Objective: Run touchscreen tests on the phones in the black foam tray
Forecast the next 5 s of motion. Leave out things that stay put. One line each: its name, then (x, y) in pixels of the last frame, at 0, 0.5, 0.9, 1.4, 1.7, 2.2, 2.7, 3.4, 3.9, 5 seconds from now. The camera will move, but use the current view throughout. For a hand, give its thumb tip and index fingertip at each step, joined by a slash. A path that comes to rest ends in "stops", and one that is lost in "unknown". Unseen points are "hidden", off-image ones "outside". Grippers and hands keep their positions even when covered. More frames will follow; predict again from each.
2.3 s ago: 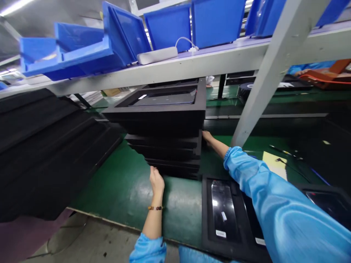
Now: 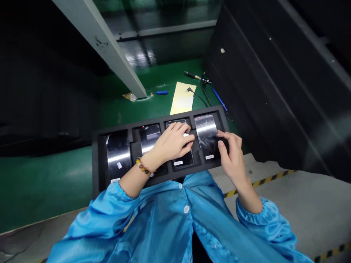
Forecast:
blue pen: (219, 99) (216, 97) (213, 95) (246, 111) (221, 166) (207, 168) (207, 168) (244, 164) (242, 163) (234, 124)
left hand: (191, 143)/(191, 141) (191, 143)/(188, 138) (186, 143)/(184, 137) (182, 140)/(181, 136) (179, 134)/(179, 132) (176, 131)/(175, 129) (176, 131)/(175, 129) (175, 131)/(175, 128) (175, 130)/(175, 128) (192, 147)/(191, 144)
right hand: (222, 141)/(218, 136) (214, 92)/(216, 92) (211, 95)/(216, 96) (243, 105)/(246, 97) (207, 156)/(210, 157) (191, 160)/(202, 168) (192, 159)/(203, 167) (228, 150)/(239, 165) (226, 152)/(238, 165) (204, 142)/(212, 125)

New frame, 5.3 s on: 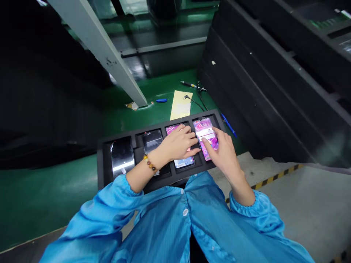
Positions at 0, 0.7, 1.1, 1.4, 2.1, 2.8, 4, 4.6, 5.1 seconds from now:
smartphone with white label: (180, 146) (180, 146) (180, 146) (180, 146) (180, 146) (180, 146) (188, 146) (187, 158) (186, 157)
smartphone with white label: (207, 137) (207, 137) (207, 137) (207, 137) (207, 137) (207, 137) (214, 145) stops
short black adapter cable: (202, 89) (202, 89) (202, 89) (202, 89) (202, 89) (202, 89) (202, 89) (200, 89) (226, 105)
short black adapter cable: hidden hidden hidden hidden hidden hidden hidden (199, 89) (220, 116)
left hand: (199, 151)/(192, 146) (170, 143)/(174, 132) (175, 154)/(168, 146) (174, 154)/(171, 145) (172, 155)/(179, 146) (173, 157)/(173, 149) (185, 138)/(188, 138) (183, 169)/(176, 152) (179, 167)/(172, 148)
right hand: (205, 140)/(211, 129) (219, 140)/(214, 128) (218, 145)/(215, 135) (219, 152)/(211, 141) (221, 144)/(209, 137) (219, 145)/(214, 132) (226, 139)/(221, 129) (190, 92)/(198, 92) unknown

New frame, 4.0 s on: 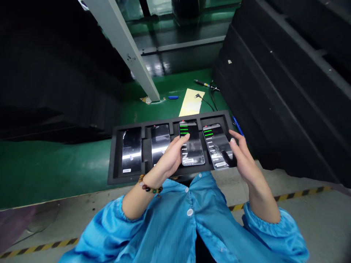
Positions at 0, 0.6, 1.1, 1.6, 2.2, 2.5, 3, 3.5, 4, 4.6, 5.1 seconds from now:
smartphone with white label: (191, 143) (190, 155) stops
short black adapter cable: (214, 88) (211, 88) (231, 104) (294, 151) (245, 168) (245, 170) (243, 176) (235, 172) (235, 170) (231, 172) (229, 172)
short black adapter cable: hidden (212, 89) (229, 117) (268, 180) (238, 180) (241, 178) (244, 184) (241, 172) (242, 172) (244, 172) (272, 193)
left hand: (189, 134)/(192, 136) (183, 164)/(180, 148) (179, 161)/(176, 143) (187, 152)/(192, 143) (202, 157)/(214, 154) (202, 154)/(213, 148) (201, 154)/(213, 148) (212, 132)/(216, 122) (211, 135)/(214, 123) (181, 146)/(181, 129) (184, 150)/(185, 129)
right hand: (232, 142)/(228, 131) (202, 90)/(210, 91) unknown

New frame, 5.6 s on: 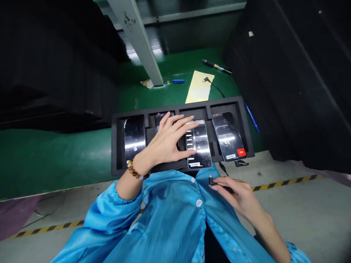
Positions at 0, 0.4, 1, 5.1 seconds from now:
short black adapter cable: (218, 181) (209, 177) (207, 172) (209, 169)
left hand: (195, 151)/(197, 124) (199, 140)/(198, 118) (199, 136)/(197, 118) (121, 142)/(114, 134)
right hand: (215, 188)/(212, 183) (205, 183)/(201, 178) (205, 177)/(203, 173) (252, 140)/(252, 126)

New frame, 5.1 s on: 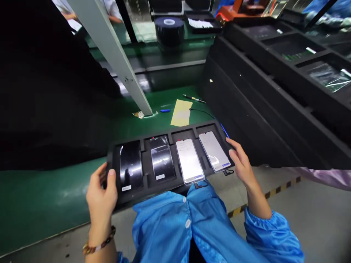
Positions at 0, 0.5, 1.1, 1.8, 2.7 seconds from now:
left hand: (114, 171)/(106, 164) (167, 182)/(170, 171) (186, 176)/(191, 163) (185, 168)/(190, 157) (197, 183)/(207, 184)
right hand: (229, 153)/(227, 141) (229, 160)/(225, 145) (229, 157)/(220, 149) (227, 157)/(222, 146) (223, 175)/(225, 174)

